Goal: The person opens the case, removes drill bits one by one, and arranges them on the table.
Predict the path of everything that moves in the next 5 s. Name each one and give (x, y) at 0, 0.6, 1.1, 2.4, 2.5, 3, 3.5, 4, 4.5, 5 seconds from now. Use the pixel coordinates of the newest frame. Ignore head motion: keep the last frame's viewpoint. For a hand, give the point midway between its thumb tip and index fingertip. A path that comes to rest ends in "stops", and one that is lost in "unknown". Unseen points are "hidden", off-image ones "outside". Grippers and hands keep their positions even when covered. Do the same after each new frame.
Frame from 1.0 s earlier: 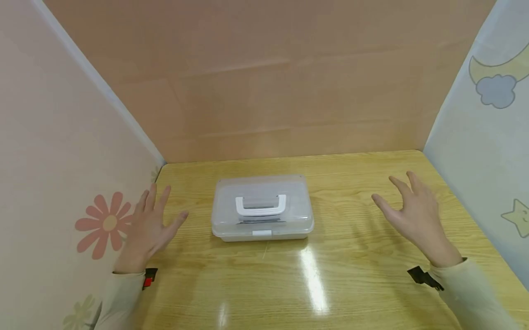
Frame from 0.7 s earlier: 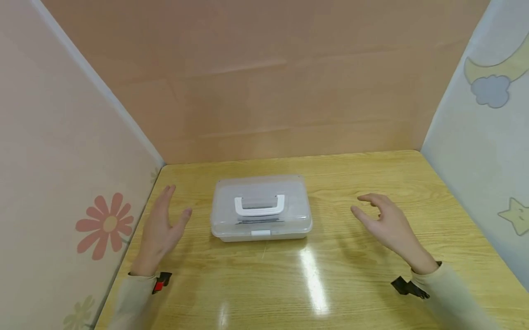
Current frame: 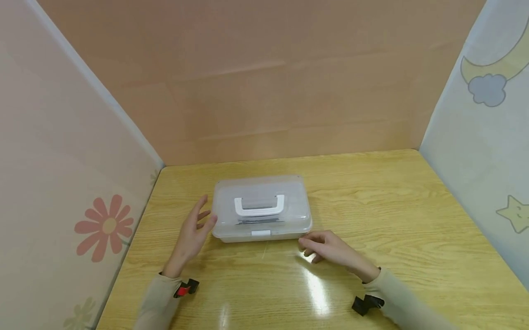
left hand: (213, 207) (221, 208) (220, 208) (221, 207) (221, 207) (221, 207) (220, 207) (220, 207) (220, 216) (226, 219)
right hand: (303, 245) (276, 242) (268, 240) (268, 238) (269, 238) (270, 239) (272, 252) (283, 258) (299, 240) (313, 219)

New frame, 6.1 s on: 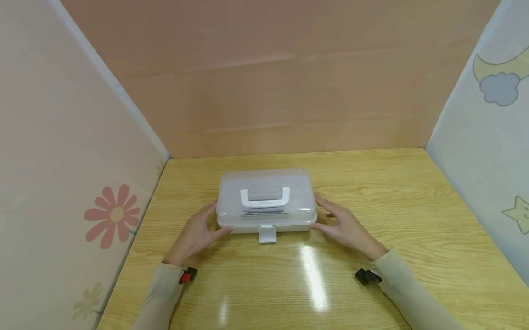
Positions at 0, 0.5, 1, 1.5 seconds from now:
left hand: (231, 215) (229, 215) (226, 210) (223, 198)
right hand: (316, 212) (317, 211) (319, 208) (319, 195)

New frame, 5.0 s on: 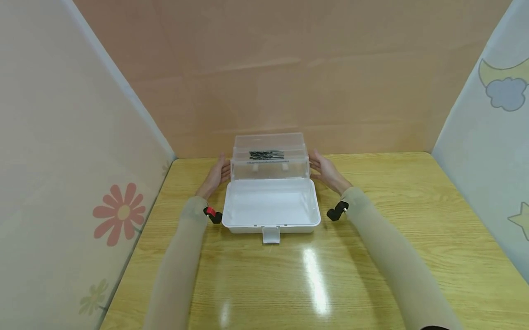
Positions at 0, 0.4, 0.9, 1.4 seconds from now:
left hand: (229, 157) (229, 158) (231, 172) (235, 182)
right hand: (316, 152) (318, 155) (327, 150) (316, 147)

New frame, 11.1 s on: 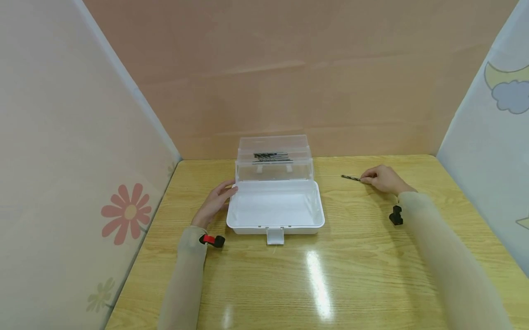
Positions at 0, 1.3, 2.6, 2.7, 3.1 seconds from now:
right hand: (367, 180) (367, 175) (346, 155) (342, 154) (324, 149)

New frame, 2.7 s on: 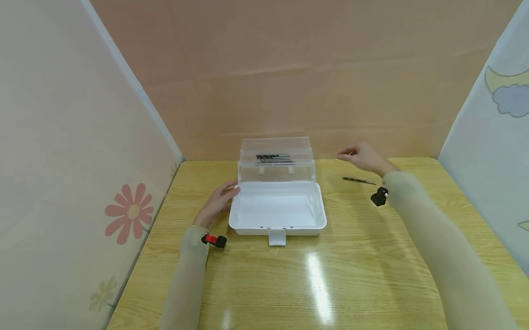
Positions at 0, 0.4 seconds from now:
right hand: (343, 156) (326, 150)

